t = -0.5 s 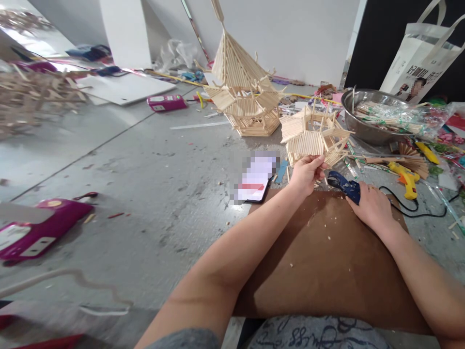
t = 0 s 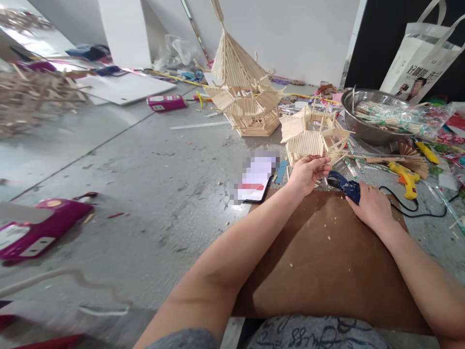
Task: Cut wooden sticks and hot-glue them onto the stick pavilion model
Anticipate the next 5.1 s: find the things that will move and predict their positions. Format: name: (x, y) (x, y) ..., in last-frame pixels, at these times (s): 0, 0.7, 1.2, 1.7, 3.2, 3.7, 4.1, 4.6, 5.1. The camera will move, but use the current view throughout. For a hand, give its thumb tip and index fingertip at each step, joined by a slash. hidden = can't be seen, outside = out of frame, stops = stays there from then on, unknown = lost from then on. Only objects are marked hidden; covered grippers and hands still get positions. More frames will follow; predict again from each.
blue-handled cutters: (349, 187) (358, 182) (357, 184) (357, 184) (356, 184) (356, 185) (356, 184) (360, 181) (353, 184)
short wooden stick: (329, 159) (334, 169) (336, 176) (337, 176) (336, 176) (337, 176) (337, 177) (340, 179) (329, 160)
left hand: (325, 160)/(323, 158) (334, 175)/(333, 179) (334, 184)/(338, 186) (334, 185)/(337, 187) (334, 181)/(333, 190) (334, 181)/(333, 190) (335, 180)/(333, 190) (337, 181)/(334, 191) (326, 158)/(325, 166)
right hand: (350, 196)/(360, 186) (359, 194)/(361, 179) (360, 197)/(358, 179) (358, 198)/(357, 180) (357, 198)/(358, 180) (354, 196)/(358, 184) (354, 195)/(360, 186) (358, 192)/(364, 190) (354, 193)/(364, 190)

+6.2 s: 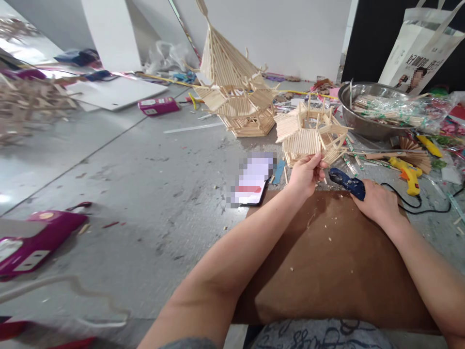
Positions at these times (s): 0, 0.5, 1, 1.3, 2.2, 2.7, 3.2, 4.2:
yellow hot glue gun: (408, 174) (408, 174) (408, 174) (408, 174) (407, 168) (409, 151) (393, 133) (381, 159)
short wooden stick: (325, 152) (326, 153) (324, 152) (325, 152) (335, 165) (338, 167) (332, 158) (329, 158)
left hand: (320, 153)/(322, 158) (322, 154)/(322, 158) (321, 152)/(321, 158) (321, 153)/(320, 158) (335, 173)/(331, 177) (339, 174)/(337, 181) (329, 164)/(331, 171) (327, 163)/(329, 170)
right hand: (354, 194)/(363, 189) (353, 194)/(363, 188) (353, 194)/(363, 189) (353, 194)/(363, 189) (401, 172)/(413, 170) (412, 163)/(412, 154) (402, 134)/(381, 150) (368, 171)/(368, 172)

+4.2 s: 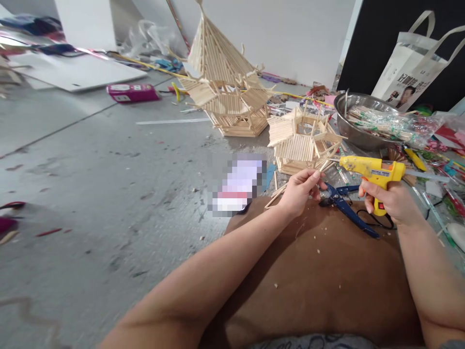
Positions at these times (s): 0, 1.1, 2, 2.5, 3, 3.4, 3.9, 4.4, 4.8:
yellow hot glue gun: (376, 174) (373, 176) (349, 158) (342, 156) (343, 156) (343, 159) (373, 167) (394, 180) (405, 186)
short wooden stick: (323, 168) (323, 168) (305, 160) (305, 159) (305, 159) (305, 160) (301, 159) (312, 161) (318, 159)
left hand: (321, 173)/(323, 179) (320, 172)/(323, 179) (300, 154)/(302, 162) (300, 155)/(302, 162) (300, 154)/(302, 162) (300, 154)/(302, 162) (298, 152)/(299, 160) (313, 164)/(313, 169) (315, 162)/(313, 167)
right hand: (362, 185)/(361, 184) (359, 186)/(361, 189) (337, 170)/(344, 175) (332, 169)/(336, 167) (333, 170)/(342, 177) (334, 172)/(342, 177) (357, 177)/(359, 180) unknown

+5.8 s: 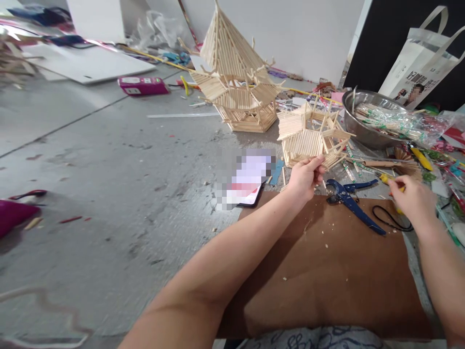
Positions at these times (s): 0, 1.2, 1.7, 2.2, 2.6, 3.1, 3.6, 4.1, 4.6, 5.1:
left hand: (323, 156)/(322, 162) (319, 155)/(319, 163) (320, 155)/(318, 163) (318, 155)/(320, 162) (317, 155)/(320, 161) (317, 155)/(320, 161) (316, 154)/(320, 160) (312, 159)/(317, 160) (326, 171)/(325, 177) (306, 194)/(305, 194)
right hand: (389, 181)/(393, 183) (323, 156)/(320, 156) (324, 157)/(321, 158) (322, 156)/(321, 154) (323, 155)/(321, 153) (323, 155)/(321, 153) (323, 155)/(321, 153) (337, 176)/(330, 169) (352, 198)/(352, 196) (349, 208)/(355, 201)

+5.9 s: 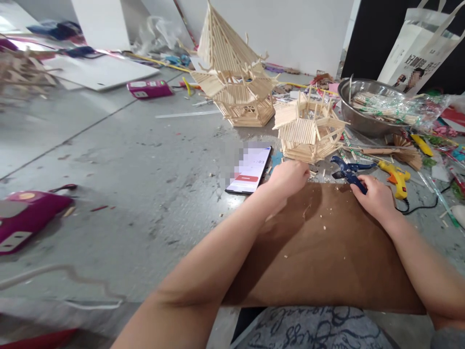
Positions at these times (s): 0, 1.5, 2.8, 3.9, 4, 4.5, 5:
short wooden stick: (309, 167) (316, 153) (316, 146) stops
left hand: (305, 176)/(306, 182) (322, 150)/(317, 161) (316, 143)/(314, 152) stops
right hand: (353, 186)/(356, 179) (324, 150)/(320, 151) (325, 149)/(315, 142) (323, 147)/(315, 141) (324, 147)/(315, 141) (330, 149)/(317, 141) (325, 146)/(315, 142)

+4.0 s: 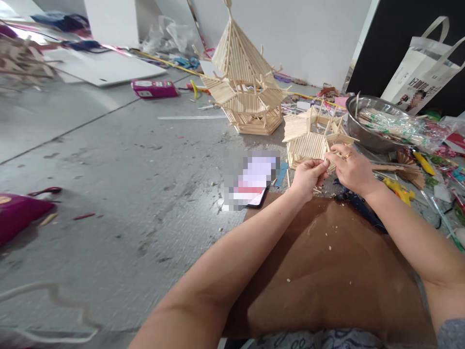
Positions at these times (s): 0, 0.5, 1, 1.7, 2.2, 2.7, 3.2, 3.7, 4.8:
short wooden stick: (328, 161) (329, 160) (328, 160) (331, 157) (331, 160) (330, 160) (330, 167) (336, 174) (336, 172)
left hand: (330, 161)/(325, 167) (329, 160)/(325, 167) (330, 160)/(324, 166) (328, 159)/(325, 165) (329, 161)/(323, 166) (327, 158)/(325, 165) (329, 170)/(324, 177) (339, 180)/(334, 187) (332, 178)/(332, 184)
right hand: (334, 163)/(324, 156) (340, 165)/(327, 156) (335, 162)/(325, 157) (348, 164)/(335, 153) (388, 187)/(382, 179) (398, 196)/(404, 196) (399, 198)/(406, 194) (398, 201)/(406, 206) (379, 194)/(376, 200)

